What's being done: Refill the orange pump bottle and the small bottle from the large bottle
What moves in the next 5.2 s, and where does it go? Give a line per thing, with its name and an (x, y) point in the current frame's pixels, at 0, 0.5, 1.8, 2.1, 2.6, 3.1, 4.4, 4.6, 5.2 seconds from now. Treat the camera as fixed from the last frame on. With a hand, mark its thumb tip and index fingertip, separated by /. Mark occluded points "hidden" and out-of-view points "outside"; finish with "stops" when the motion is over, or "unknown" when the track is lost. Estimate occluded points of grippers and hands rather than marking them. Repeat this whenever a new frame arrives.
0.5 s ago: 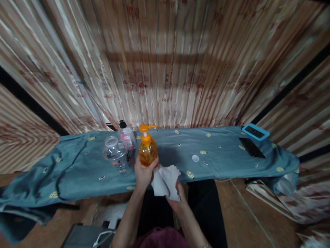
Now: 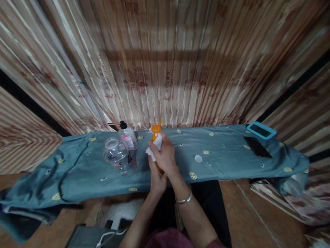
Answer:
orange pump bottle: (158, 148) (159, 148) (158, 155) (159, 154) (159, 155) (157, 155) (161, 151) stops
white paper tissue: (155, 147) (164, 164) (177, 163) (179, 134) (172, 144) hidden (154, 153) stops
left hand: (169, 167)/(153, 152) (154, 152)/(150, 142) (165, 169)/(150, 153) stops
right hand: (148, 143)/(155, 133) (156, 162)/(160, 155) (180, 151)/(180, 149) (177, 137)/(178, 133) (160, 152)/(161, 146) unknown

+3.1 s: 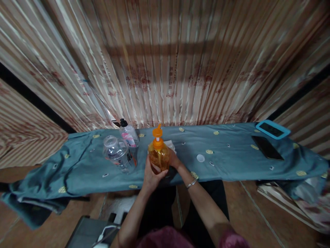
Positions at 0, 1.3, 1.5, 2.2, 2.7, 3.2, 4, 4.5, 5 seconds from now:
orange pump bottle: (158, 153) (162, 149) (162, 150) (161, 151) (180, 140) (185, 129) (184, 126) (183, 124) (183, 123)
white paper tissue: hidden (156, 150) (156, 150) (156, 150) (156, 150) (156, 150) (156, 150) (156, 150) (163, 156)

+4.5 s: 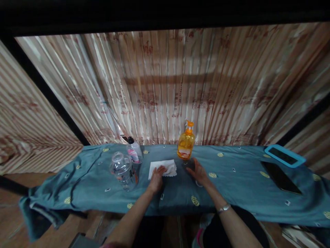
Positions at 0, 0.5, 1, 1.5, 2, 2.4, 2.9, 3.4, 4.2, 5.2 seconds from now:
white paper tissue: (163, 168) (165, 175) (164, 176) (164, 177) (163, 174) (163, 175) (163, 177) (158, 178) (165, 181) (165, 181)
small bottle with pink label: (135, 152) (135, 152) (135, 152) (135, 152) (135, 152) (135, 152) (135, 152) (135, 152) (145, 158) (160, 167)
black bottle cap: (130, 140) (130, 140) (130, 140) (130, 140) (130, 140) (130, 140) (130, 140) (130, 140) (150, 142) (161, 154)
left hand: (160, 178)/(167, 170) (161, 189)/(169, 180) (164, 189)/(170, 180) (168, 189)/(171, 179) (164, 180)/(169, 177) (166, 187)/(170, 180) (165, 193)/(168, 184) (155, 187)/(157, 178) (157, 189)/(158, 180) (168, 173)/(159, 161)
right hand: (187, 163)/(190, 158) (181, 152)/(184, 149) (188, 153)/(190, 150) unknown

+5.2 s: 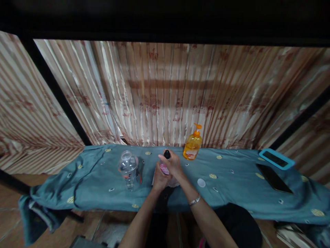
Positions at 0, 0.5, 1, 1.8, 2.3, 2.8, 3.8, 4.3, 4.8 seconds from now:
black bottle cap: (167, 154) (168, 153) (168, 154) (167, 155) (167, 155) (167, 155) (167, 155) (171, 149) (190, 180)
right hand: (160, 156)/(161, 151) (160, 154)/(160, 151) (165, 154)/(166, 150) (164, 156)/(165, 151) (165, 156)/(166, 150) (165, 156)/(167, 149) (164, 157)/(165, 151) (167, 152)/(167, 147) (185, 178)/(187, 172)

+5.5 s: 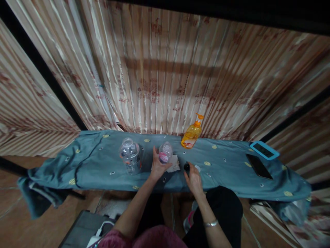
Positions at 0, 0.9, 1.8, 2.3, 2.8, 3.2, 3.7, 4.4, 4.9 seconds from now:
large clear bottle with orange and black label: (131, 156) (130, 155) (179, 190) (197, 184) (191, 175) (194, 176) (195, 176) (196, 177) (197, 178)
left hand: (171, 164)/(155, 146) (139, 159)/(122, 152) (186, 211)/(182, 186) (168, 157)/(156, 141) (171, 151)/(171, 146) (173, 151)/(173, 146) (172, 151)/(173, 147) stops
right hand: (182, 169)/(185, 163) (175, 207)/(173, 197) (190, 198)/(174, 195) (208, 195)/(198, 191) (204, 186)/(197, 183) (206, 186)/(201, 182) (213, 187)/(205, 182) (214, 195)/(208, 186) (215, 199)/(209, 187)

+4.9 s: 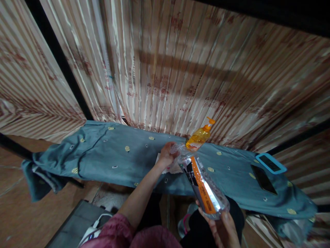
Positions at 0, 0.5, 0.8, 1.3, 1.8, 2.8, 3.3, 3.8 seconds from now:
right hand: (221, 208)/(214, 194) (220, 212)/(217, 195) (221, 213)/(216, 198) (221, 214)/(217, 200) (221, 216)/(219, 199) (220, 212)/(218, 196) stops

